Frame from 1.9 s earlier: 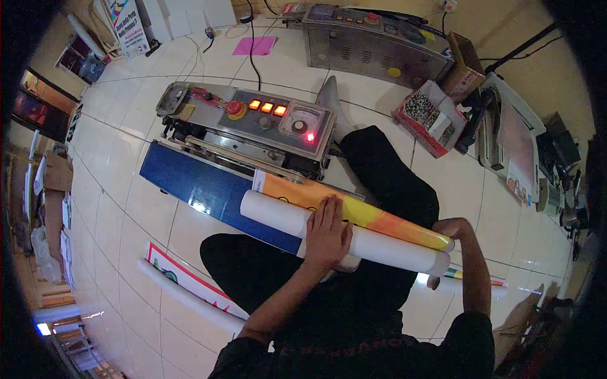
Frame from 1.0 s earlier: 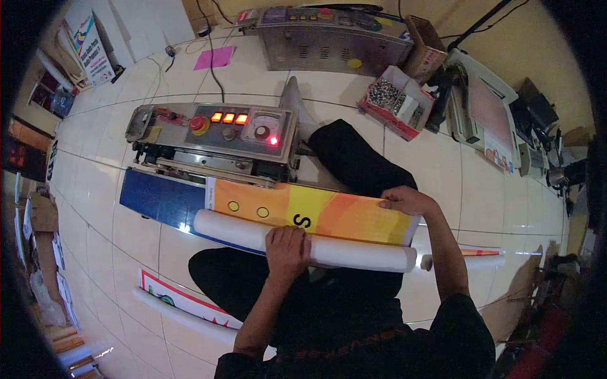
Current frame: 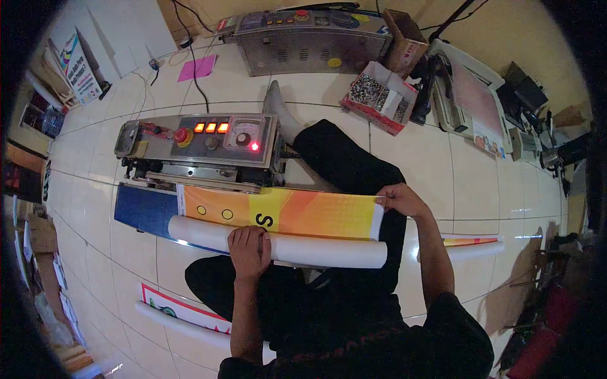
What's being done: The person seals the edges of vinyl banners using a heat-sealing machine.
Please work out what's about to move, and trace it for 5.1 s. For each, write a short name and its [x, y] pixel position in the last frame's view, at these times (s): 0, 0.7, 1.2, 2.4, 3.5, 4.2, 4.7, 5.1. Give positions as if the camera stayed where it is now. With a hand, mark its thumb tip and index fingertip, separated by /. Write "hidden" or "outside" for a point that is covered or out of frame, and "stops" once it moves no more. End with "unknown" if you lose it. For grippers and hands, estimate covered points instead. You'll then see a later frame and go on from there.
rolled yellow and orange vinyl banner: [278, 226] [255, 228] [241, 224] [224, 223] [207, 218] [186, 218] [177, 215] [175, 211]
left hand: [267, 236]/[261, 232] [209, 225]/[197, 214] [186, 217]/[167, 209] [169, 211]/[154, 204] [157, 204]/[146, 201] [236, 235]/[230, 225] [252, 242]/[239, 228] [261, 242]/[248, 226]
right hand: [377, 200]/[375, 202] [359, 201]/[360, 204] [347, 200]/[348, 204] [323, 194]/[328, 200] [277, 264]/[267, 247] [262, 271]/[271, 232] [289, 255]/[277, 232] [296, 245]/[288, 230]

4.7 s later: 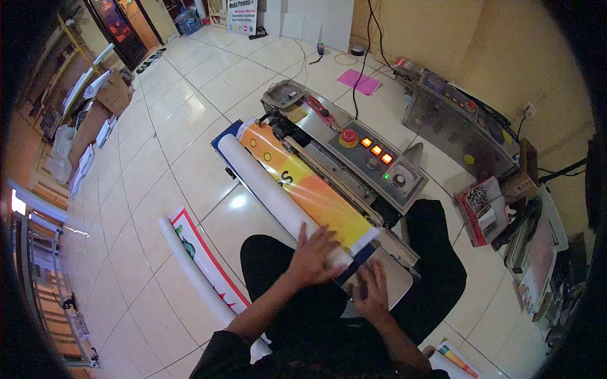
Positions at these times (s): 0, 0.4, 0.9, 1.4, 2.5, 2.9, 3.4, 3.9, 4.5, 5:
rolled yellow and orange vinyl banner: [289, 189] [288, 183] [278, 180] [273, 175] [264, 167] [260, 163] [255, 157] [248, 151] [239, 143] [234, 140]
left hand: [338, 259]/[336, 240] [340, 262]/[343, 244] [326, 260]/[333, 238] [315, 246]/[324, 232] [300, 228]/[306, 215] [293, 222]/[300, 209] [285, 211]/[291, 199] [279, 203]/[284, 192] [270, 191]/[274, 181] [266, 182]/[267, 174]
right hand: [356, 288]/[364, 265] [366, 283]/[370, 268] stops

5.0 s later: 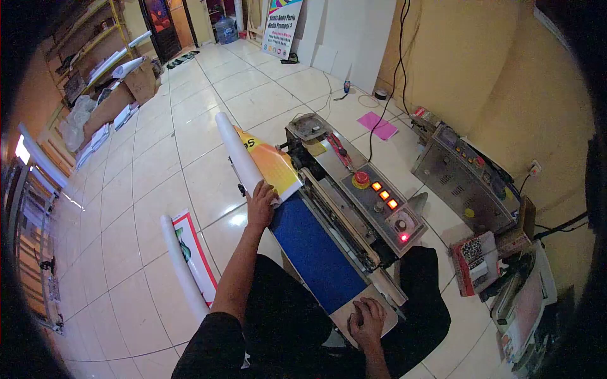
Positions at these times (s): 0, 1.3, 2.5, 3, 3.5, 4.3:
rolled yellow and orange vinyl banner: [252, 157] [238, 149] [216, 225] [205, 224] stops
rolled green, yellow, red and orange striped banner: outside outside outside outside [424, 361] [399, 347]
left hand: [272, 204]/[275, 196] [239, 171]/[239, 166] [240, 251]/[228, 238] [224, 254]/[217, 244] [384, 356]/[388, 343] [354, 301]/[358, 297]
right hand: [353, 316]/[357, 304] [354, 316]/[357, 304] [423, 344]/[434, 336] outside [393, 373]/[389, 363] [371, 363]/[385, 339]

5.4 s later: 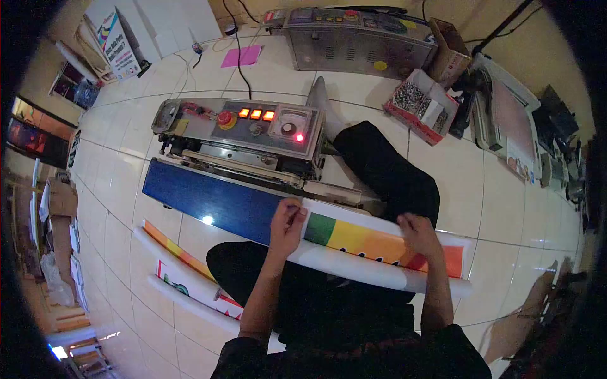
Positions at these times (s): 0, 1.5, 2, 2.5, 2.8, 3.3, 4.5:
rolled green, yellow, red and orange striped banner: [377, 250] [389, 250] [391, 239] [386, 240] [373, 234] [352, 228] [347, 222]
left hand: [302, 208]/[302, 201] [314, 204]/[314, 202] [322, 199]/[322, 196] [323, 200]/[318, 198] [307, 198]/[297, 201] [280, 189]/[271, 193] [315, 229]/[311, 219]
right hand: [401, 220]/[405, 222] [391, 231]/[393, 229] [404, 221]/[405, 220] [403, 217]/[404, 218] [394, 211]/[396, 213] [365, 198]/[368, 198] [420, 218]/[422, 216]

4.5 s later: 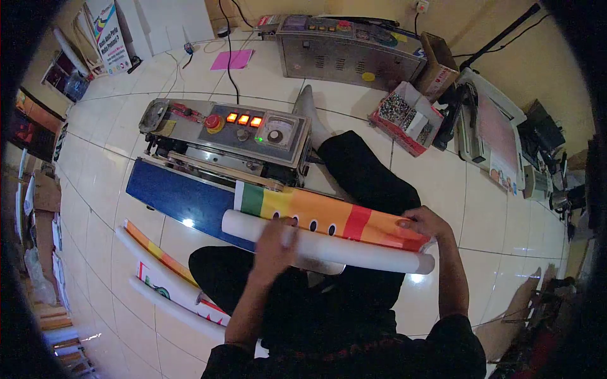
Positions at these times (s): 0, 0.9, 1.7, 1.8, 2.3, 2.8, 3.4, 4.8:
rolled green, yellow, red and orange striped banner: [328, 229] [320, 230] [301, 227] [297, 226] [279, 221] [270, 217] [256, 210] [222, 208]
left hand: [297, 235]/[293, 225] [336, 264]/[330, 241] [316, 259]/[311, 239] [316, 258]/[311, 239] [390, 286]/[397, 270] [372, 277]/[372, 268] [361, 274]/[365, 259] [322, 256]/[310, 232]
right hand: [400, 227]/[403, 224] [414, 223]/[411, 225] [401, 218]/[399, 224] [399, 217]/[397, 223] [391, 214]/[389, 218] [379, 212]/[379, 215] [365, 207]/[365, 211] [328, 199]/[331, 202]

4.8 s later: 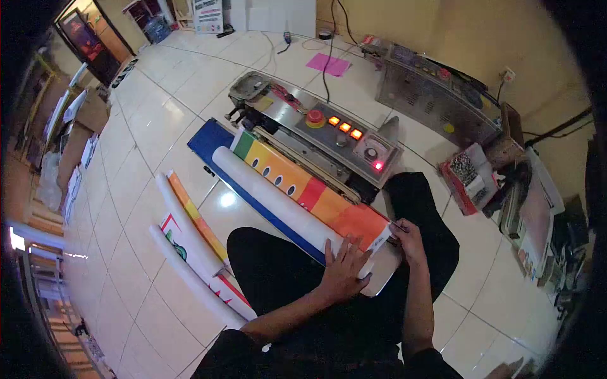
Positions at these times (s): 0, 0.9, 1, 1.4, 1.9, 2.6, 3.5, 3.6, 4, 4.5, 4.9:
rolled green, yellow, red and orange striped banner: [297, 201] [257, 187] [257, 187] [257, 187] [257, 187] [257, 187] [257, 187] [257, 187] [257, 187] [208, 143] [218, 139]
left hand: [369, 276]/[368, 251] [218, 256]/[203, 224] [215, 255]/[199, 220] [203, 240]/[189, 208] [248, 258]/[242, 230] [250, 264]/[248, 237] [228, 266]/[230, 240] [216, 249]/[220, 222] [217, 227]/[223, 198] [277, 211]/[265, 186] [267, 198]/[256, 170]

